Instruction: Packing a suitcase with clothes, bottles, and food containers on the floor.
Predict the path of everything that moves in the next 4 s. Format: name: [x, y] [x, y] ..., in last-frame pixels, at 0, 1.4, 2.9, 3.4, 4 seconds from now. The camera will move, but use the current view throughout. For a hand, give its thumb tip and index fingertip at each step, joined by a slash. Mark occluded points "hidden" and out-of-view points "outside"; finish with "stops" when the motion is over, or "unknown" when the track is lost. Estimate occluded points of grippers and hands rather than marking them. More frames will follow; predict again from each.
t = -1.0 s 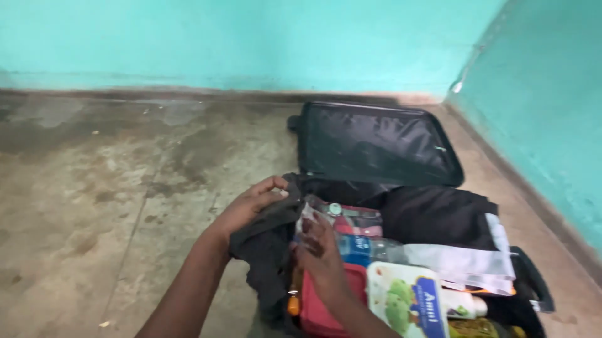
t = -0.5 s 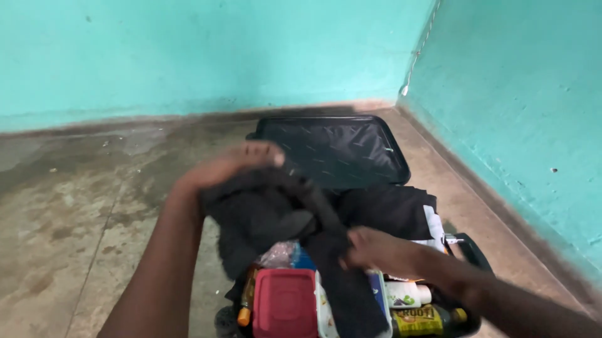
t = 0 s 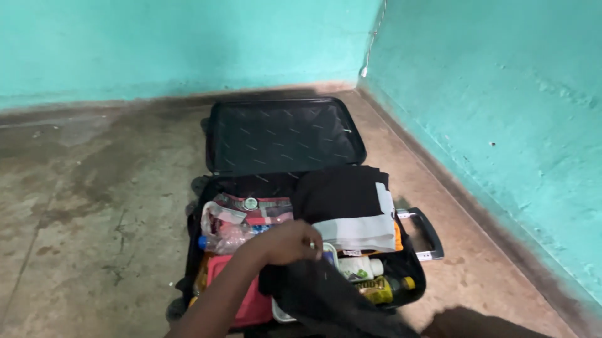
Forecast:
black garment with cream lining: [325, 296] [371, 261] [343, 261] [350, 261] [358, 261]
left hand: [317, 264]/[320, 260] [274, 277]/[294, 264] [302, 242]/[309, 230] [304, 243]/[304, 230] [298, 247]/[306, 232]

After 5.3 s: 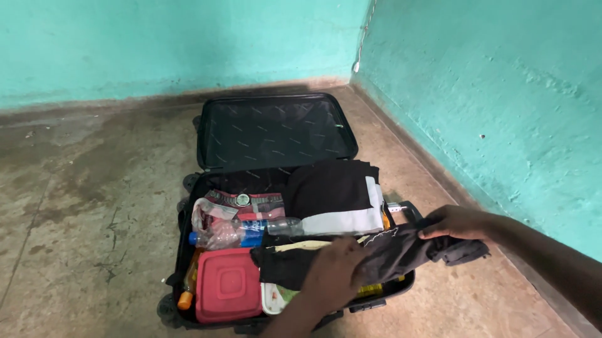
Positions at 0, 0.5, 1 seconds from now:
black garment with cream lining: [372, 255] [353, 259] [321, 272]
left hand: [361, 275]/[370, 253] [344, 229]/[363, 248] [317, 252]/[302, 226]
right hand: [423, 239]/[421, 233] [373, 235]/[372, 232] [363, 248]/[367, 247]

